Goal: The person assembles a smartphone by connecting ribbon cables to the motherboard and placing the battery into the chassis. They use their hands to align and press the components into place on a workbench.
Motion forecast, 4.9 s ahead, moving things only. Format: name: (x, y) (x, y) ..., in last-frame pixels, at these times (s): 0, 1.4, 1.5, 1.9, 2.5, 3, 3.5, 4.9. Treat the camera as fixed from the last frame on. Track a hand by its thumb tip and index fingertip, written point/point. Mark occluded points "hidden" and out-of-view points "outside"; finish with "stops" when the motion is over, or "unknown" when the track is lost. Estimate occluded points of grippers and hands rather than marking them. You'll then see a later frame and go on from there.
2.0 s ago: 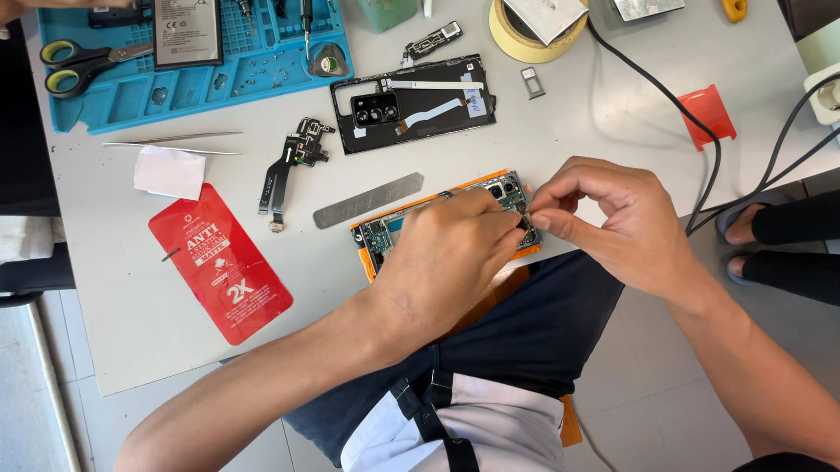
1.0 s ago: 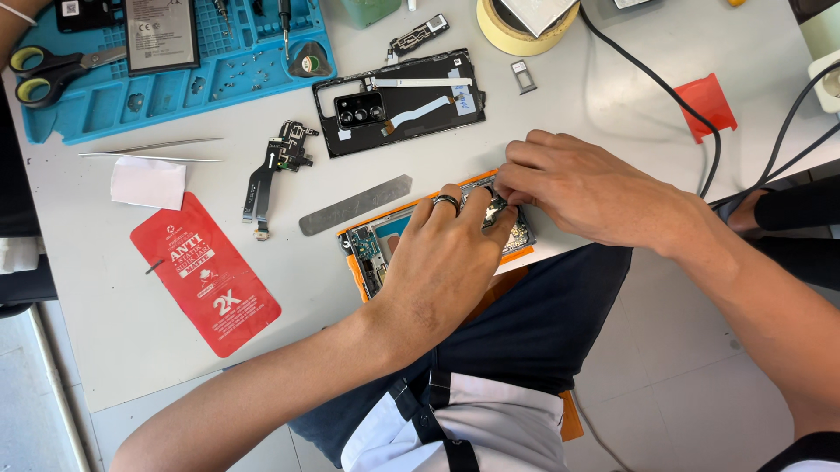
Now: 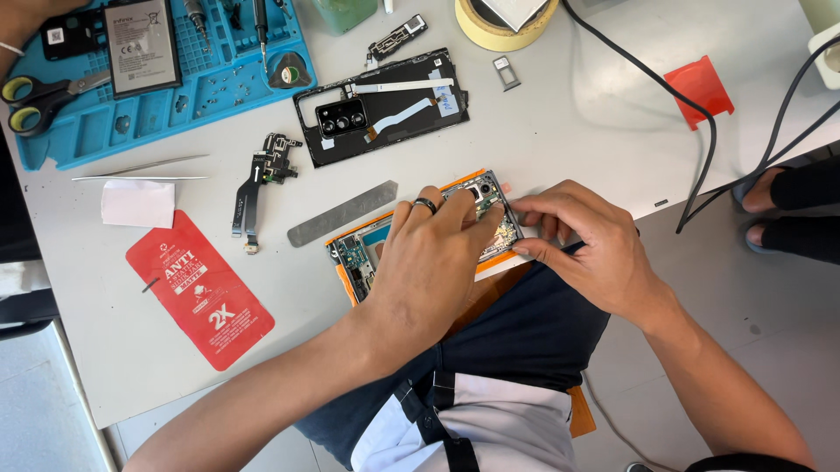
open smartphone chassis with orange edges: (427, 237) (430, 240) (430, 240) (443, 232) (539, 210) (531, 195) (488, 203) (462, 215)
left hand: (465, 239)/(496, 212) (463, 298)/(430, 192) (445, 298)/(419, 194) (447, 262)/(438, 210) (473, 208)/(446, 188) (418, 292)/(388, 213) (443, 279)/(394, 200) (446, 280)/(382, 200)
right hand: (513, 246)/(514, 208) (518, 242)/(515, 199) (536, 269)/(529, 252) (468, 334)/(431, 315) (574, 233)/(566, 241) (585, 156)/(535, 139) (488, 205)/(488, 194) (416, 225)/(422, 227)

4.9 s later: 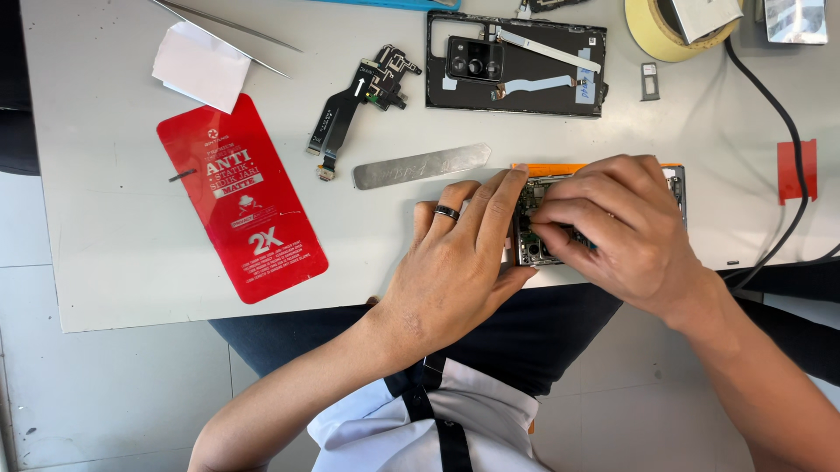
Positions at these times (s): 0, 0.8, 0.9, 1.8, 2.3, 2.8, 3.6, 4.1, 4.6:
right hand: (534, 210)/(544, 214) (545, 228)/(533, 223) (552, 219)/(534, 225) (553, 198)/(537, 213) (545, 221)/(543, 222) (561, 232)/(534, 224) (537, 252)/(540, 237) (519, 227)/(537, 194) (528, 226)/(543, 194)

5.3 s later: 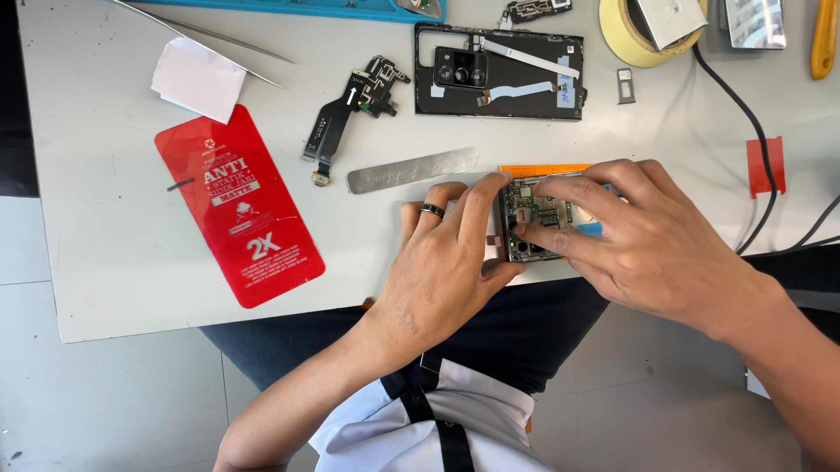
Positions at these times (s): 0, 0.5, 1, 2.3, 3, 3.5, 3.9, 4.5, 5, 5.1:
open smartphone chassis with orange edges: (585, 212) (588, 213) (554, 225) (539, 222) stops
small black circuit module: (379, 87) (379, 87) (379, 87) (489, 224) (479, 216) stops
left hand: (516, 274)/(502, 177) (521, 273)/(508, 174) (503, 278)/(490, 181) (486, 246)/(505, 166) (459, 211)/(471, 180) (463, 221)/(478, 187) (456, 217)/(476, 184) (471, 268)/(480, 185) (463, 251)/(483, 194) (453, 243)/(486, 214)
right hand: (561, 231)/(527, 228) (579, 285)/(575, 169) (562, 273)/(561, 171) (547, 273)/(554, 175) (547, 272)/(554, 180) (544, 272)/(552, 178) (544, 274)/(551, 178) (548, 282)/(550, 182) (505, 224)/(504, 222) (510, 218)/(505, 220)

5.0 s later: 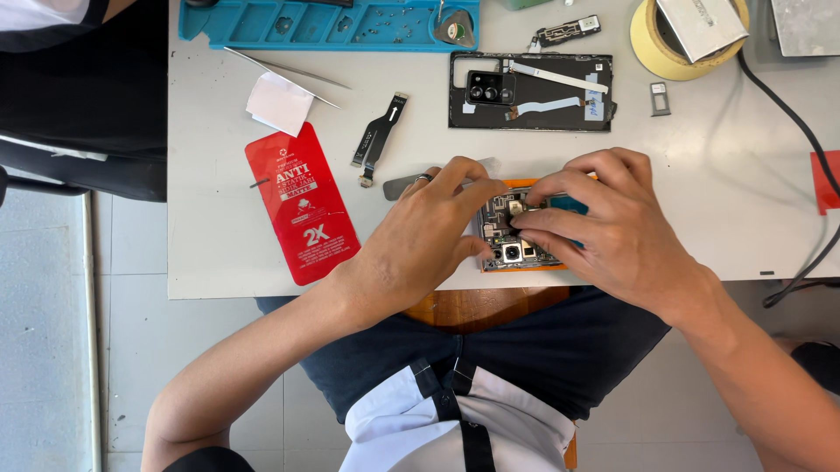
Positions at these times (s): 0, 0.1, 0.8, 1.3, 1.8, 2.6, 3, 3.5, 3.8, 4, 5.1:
left hand: (485, 249)/(502, 195) (474, 239)/(502, 212) (472, 255)/(490, 228) (510, 264)/(488, 230) (507, 265)/(491, 225) (509, 265)/(488, 231) (505, 260)/(486, 236) (507, 265)/(490, 232) (509, 267)/(488, 235) (509, 265)/(490, 231) (500, 269)/(485, 238)
right hand: (522, 223)/(520, 221) (526, 217)/(520, 218) (539, 208)/(509, 199) (527, 196)/(504, 195) (541, 197)/(493, 188) (565, 184)/(514, 187) (524, 194)/(513, 199) (550, 204)/(511, 199) (553, 208)/(514, 212) (552, 206)/(512, 212) (524, 214)/(533, 236)

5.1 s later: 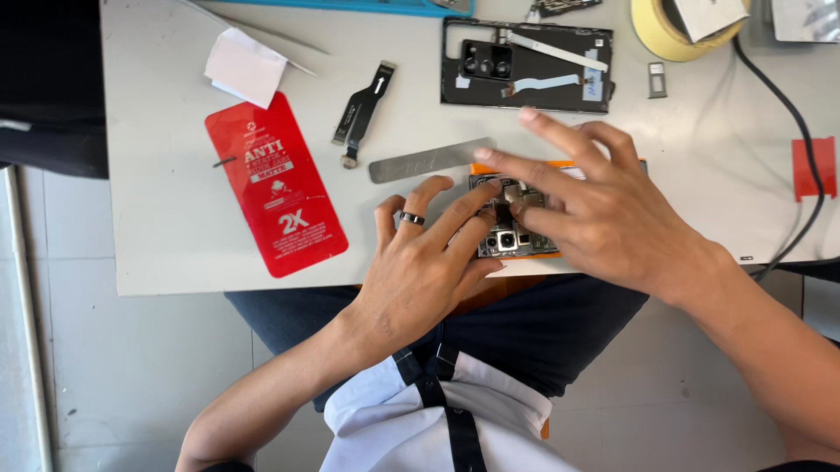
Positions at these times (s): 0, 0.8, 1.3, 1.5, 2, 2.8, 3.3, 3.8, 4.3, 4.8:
left hand: (500, 253)/(485, 220) (508, 254)/(501, 207) stops
right hand: (528, 193)/(537, 217) (587, 180)/(543, 180) (574, 170)/(523, 174) (580, 171)/(523, 173) (571, 175)/(525, 178) (574, 162)/(532, 176) (566, 171)/(530, 179) (541, 172)/(554, 200) (581, 170)/(535, 174) (556, 168)/(529, 184)

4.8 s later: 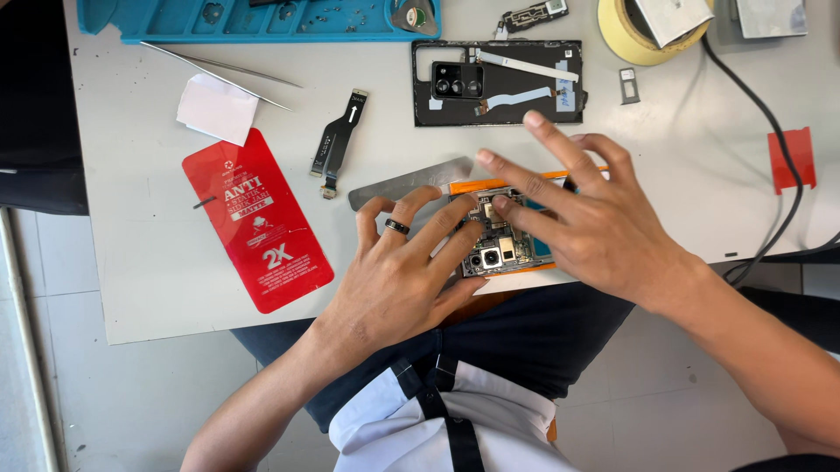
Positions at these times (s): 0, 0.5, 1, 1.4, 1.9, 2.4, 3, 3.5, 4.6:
open smartphone chassis with orange edges: (535, 223) (539, 223) (541, 228) (541, 227) (540, 228) (542, 229) (548, 226) (554, 226) (556, 222)
right hand: (529, 191)/(504, 207) (520, 193)/(511, 209) (574, 176)/(527, 188) (562, 183)/(518, 196) (537, 188)/(522, 201) (537, 193)/(527, 208) (609, 185)/(550, 182) (711, 189)/(686, 126) (648, 204)/(648, 181)

